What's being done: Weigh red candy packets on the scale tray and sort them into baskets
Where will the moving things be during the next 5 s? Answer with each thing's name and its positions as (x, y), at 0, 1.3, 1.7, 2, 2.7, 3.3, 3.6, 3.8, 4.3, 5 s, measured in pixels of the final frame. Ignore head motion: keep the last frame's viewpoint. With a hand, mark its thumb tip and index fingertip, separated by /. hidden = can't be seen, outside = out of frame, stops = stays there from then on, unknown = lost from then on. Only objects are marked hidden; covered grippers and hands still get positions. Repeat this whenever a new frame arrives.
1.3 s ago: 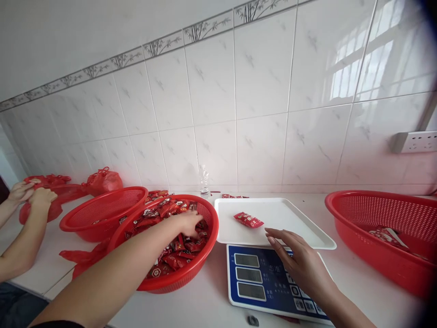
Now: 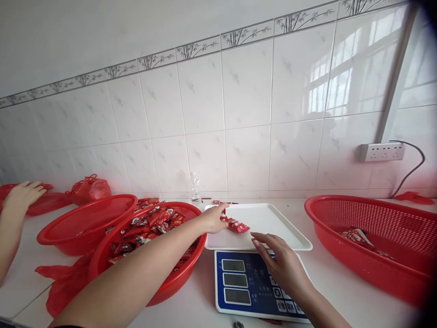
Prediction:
red candy packet: (238, 226) (238, 226) (238, 226) (238, 226) (247, 234) (243, 231) stops
red candy packet with white lettering: hidden hidden (187, 216) (209, 211) (220, 238) stops
small red candy packet: hidden hidden hidden hidden hidden hidden hidden hidden (223, 218) (210, 222)
left hand: (229, 227)/(230, 206) (193, 249)/(197, 235) (190, 216)/(190, 217) (211, 212)/(212, 210) (225, 218)/(224, 223) (195, 251)/(194, 247) (194, 247)/(194, 243) (192, 228)/(192, 225) (226, 222)/(230, 217) (225, 215)/(226, 207)

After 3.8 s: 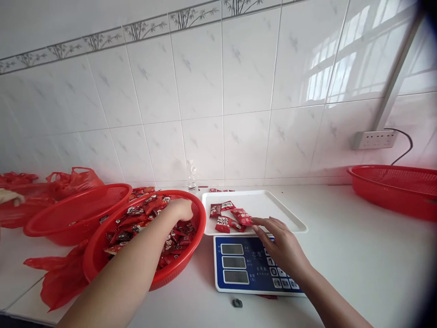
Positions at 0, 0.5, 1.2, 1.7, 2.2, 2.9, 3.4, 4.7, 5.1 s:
red candy packet: (242, 217) (242, 217) (242, 217) (241, 218) (227, 213) (301, 180) hidden hidden hidden
red candy packet: (227, 206) (227, 206) (227, 206) (227, 206) (227, 206) (227, 206) (227, 206) (217, 199) (252, 185)
red candy packet with white lettering: (223, 224) (223, 224) (223, 224) (223, 224) (223, 224) (223, 224) (223, 224) (213, 201) (256, 193)
small red candy packet: hidden (224, 204) (211, 209) (211, 209) (211, 209) (211, 209) (211, 209) hidden hidden
left hand: (190, 215)/(190, 212) (225, 208)/(229, 203) (225, 201)/(226, 194) (217, 224)/(214, 211) (214, 221)/(214, 213) (213, 222)/(212, 209) (212, 225)/(210, 206) (199, 220)/(208, 204) (201, 220)/(207, 203)
right hand: (254, 226)/(248, 223) (255, 225)/(249, 222) (249, 229)/(244, 218) (237, 227)/(234, 208) (222, 221)/(217, 212) (297, 180)/(300, 183) (259, 205)/(260, 187) (212, 201)/(219, 204) (248, 181)/(253, 191)

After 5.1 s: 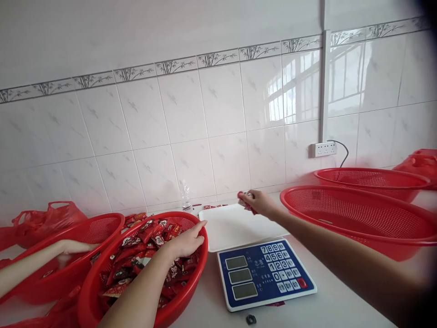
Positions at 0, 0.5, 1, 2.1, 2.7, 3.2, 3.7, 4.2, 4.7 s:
dark red candy packet: hidden hidden hidden hidden hidden hidden (184, 237) (185, 213) (224, 231)
right hand: (240, 193)/(245, 202) (295, 198)/(302, 199) (230, 233)/(226, 228) (240, 233)/(234, 234) (239, 235)/(233, 236) (238, 235)/(232, 236) (240, 234)/(234, 235) (240, 234)/(234, 235) (244, 226)/(238, 226)

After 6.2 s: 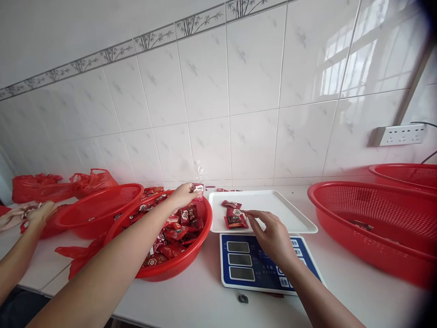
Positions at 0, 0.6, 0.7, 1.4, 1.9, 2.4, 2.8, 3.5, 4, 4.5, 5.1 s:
red and white candy packet: (197, 190) (240, 213) (241, 212) (233, 210) stops
small dark red candy packet: hidden hidden hidden hidden hidden hidden hidden (194, 216) (209, 197) (232, 208) (224, 219)
left hand: (202, 194)/(202, 192) (249, 216)/(242, 204) (249, 212)/(243, 204) (197, 238)/(202, 229) (188, 233)/(189, 232) (192, 234)/(191, 234) (193, 242)/(202, 230) (193, 222)/(196, 219) (209, 200)/(211, 197) (242, 212)/(237, 200) (239, 202)/(236, 202)
right hand: (249, 216)/(245, 215) (253, 214)/(246, 214) (253, 213)/(247, 213) (250, 216)/(245, 215) (249, 216)/(245, 215) (247, 217)/(244, 216) (247, 217)/(243, 217) (249, 216)/(244, 215) (254, 213)/(247, 212) (259, 210)/(251, 208) (261, 208)/(253, 207)

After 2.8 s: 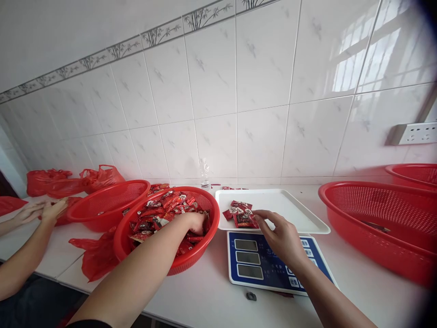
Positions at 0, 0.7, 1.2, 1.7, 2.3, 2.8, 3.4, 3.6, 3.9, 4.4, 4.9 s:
dark red candy packet: (244, 220) (244, 220) (244, 220) (244, 220) (244, 220) (244, 220) (251, 212) (251, 209) (254, 211) (248, 206) (236, 180)
small dark red candy packet: hidden (201, 212) (217, 194) (241, 205) (231, 217) stops
left hand: (200, 238)/(208, 227) (200, 219)/(203, 216) (216, 198)/(219, 195) (251, 210)/(245, 198) (247, 200)/(244, 200) (240, 197)/(240, 196) (265, 217)/(247, 198) (262, 213)/(249, 196) (261, 218)/(255, 206) (256, 212)/(253, 212) (245, 176)/(241, 183)
right hand: (256, 216)/(252, 215) (258, 214)/(253, 213) (264, 211)/(256, 210) (269, 208)/(260, 206) (271, 206)/(263, 205) (272, 207)/(263, 206) (271, 207)/(261, 206) (269, 207)/(263, 203) (262, 211)/(259, 201) (259, 211)/(253, 202) (272, 206)/(261, 199)

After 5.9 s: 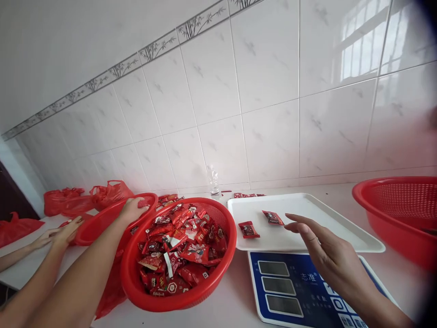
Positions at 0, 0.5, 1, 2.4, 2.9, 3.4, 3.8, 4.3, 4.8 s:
red and white candy packet: (272, 218) (272, 218) (281, 221) hidden hidden hidden hidden hidden hidden
left hand: (146, 202)/(145, 198) (255, 238)/(258, 218) (290, 225)/(281, 219) (218, 232)/(218, 226) (217, 246)/(219, 236) (225, 251)/(222, 229) (213, 238)/(219, 234) (216, 234)/(216, 230) (222, 257)/(227, 235)
right hand: (298, 224)/(284, 216) (305, 218)/(289, 214) (309, 217)/(288, 213) unknown

